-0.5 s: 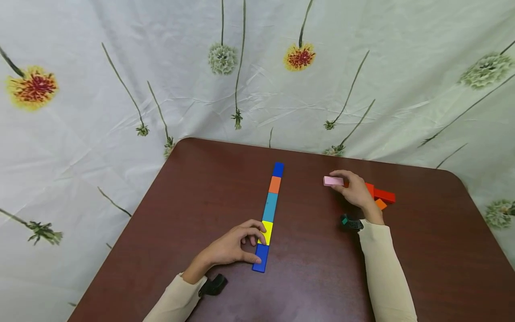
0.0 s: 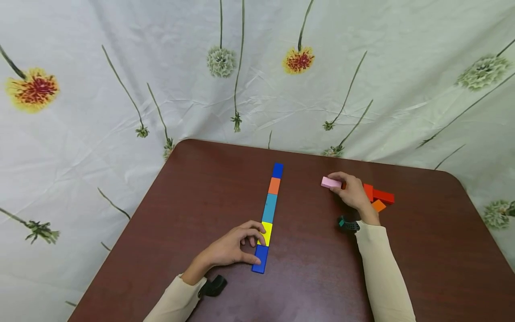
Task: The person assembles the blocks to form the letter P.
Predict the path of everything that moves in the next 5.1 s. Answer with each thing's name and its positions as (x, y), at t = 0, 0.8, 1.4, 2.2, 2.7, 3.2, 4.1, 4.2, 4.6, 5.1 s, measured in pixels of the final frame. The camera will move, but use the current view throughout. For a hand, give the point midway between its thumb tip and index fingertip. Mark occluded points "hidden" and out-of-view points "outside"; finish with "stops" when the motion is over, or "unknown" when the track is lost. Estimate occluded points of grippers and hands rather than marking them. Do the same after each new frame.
pink block: (332, 183) (310, 178) (296, 173) stops
right hand: (320, 182) (298, 178) (283, 173) (289, 173) (289, 172) (288, 172) (291, 170) (292, 171) (304, 179) (333, 184)

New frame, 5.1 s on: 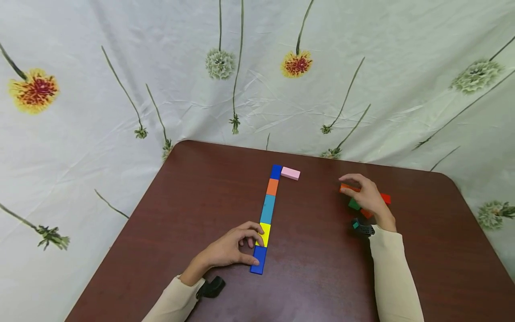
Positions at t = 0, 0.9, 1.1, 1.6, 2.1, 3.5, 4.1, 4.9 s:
orange block: (349, 189) (350, 189) (348, 188) (332, 181) (315, 181) (309, 180) stops
right hand: (330, 184) (337, 187) (335, 186) (319, 180) (302, 180) (300, 181) (301, 180) (336, 185)

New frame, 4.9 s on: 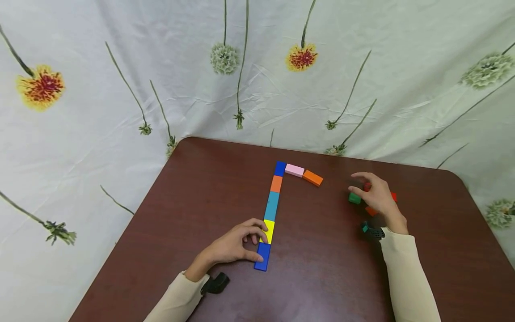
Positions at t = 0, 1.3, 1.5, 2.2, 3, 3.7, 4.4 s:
red block: (368, 187) (370, 190) (371, 188) (363, 185) (337, 191) (329, 193) (327, 192)
right hand: (340, 182) (354, 190) (355, 188) (347, 184) (322, 190) (318, 193) (315, 193)

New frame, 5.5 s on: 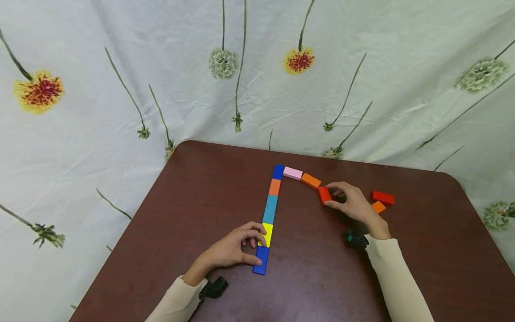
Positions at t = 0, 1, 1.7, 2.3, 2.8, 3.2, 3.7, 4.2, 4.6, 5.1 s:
orange block: (378, 207) (378, 207) (376, 209) (376, 208) (357, 209) (333, 213) (328, 213) (327, 214) (325, 212) (323, 211)
right hand: (316, 195) (350, 205) (362, 210) (362, 210) (343, 210) (317, 213) stops

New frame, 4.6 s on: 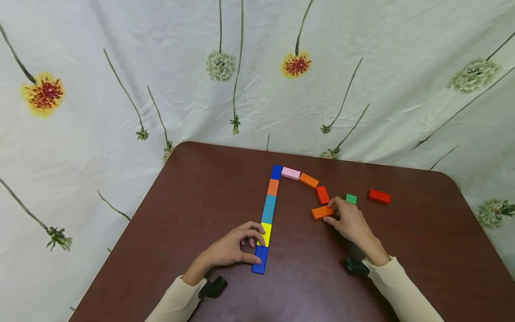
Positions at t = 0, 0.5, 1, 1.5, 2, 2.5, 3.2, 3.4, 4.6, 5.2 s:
red block: (380, 197) (380, 197) (380, 197) (380, 197) (380, 197) (378, 196) (373, 192) (365, 191) (309, 199) (299, 208)
right hand: (316, 212) (315, 211) (328, 206) (350, 198) (366, 198) (366, 198) (361, 194) (353, 192) (297, 202) (287, 210)

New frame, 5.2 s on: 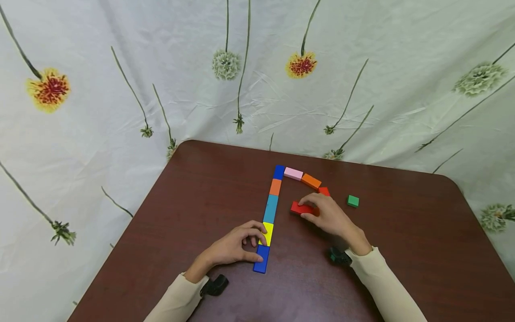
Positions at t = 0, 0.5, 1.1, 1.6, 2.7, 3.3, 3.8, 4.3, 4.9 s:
small green block: (353, 201) (353, 201) (353, 201) (353, 201) (353, 201) (353, 199) (353, 199) (346, 195) (321, 192)
right hand: (290, 210) (289, 212) (289, 212) (289, 212) (326, 195) (339, 198) (341, 200) (335, 195) (309, 193)

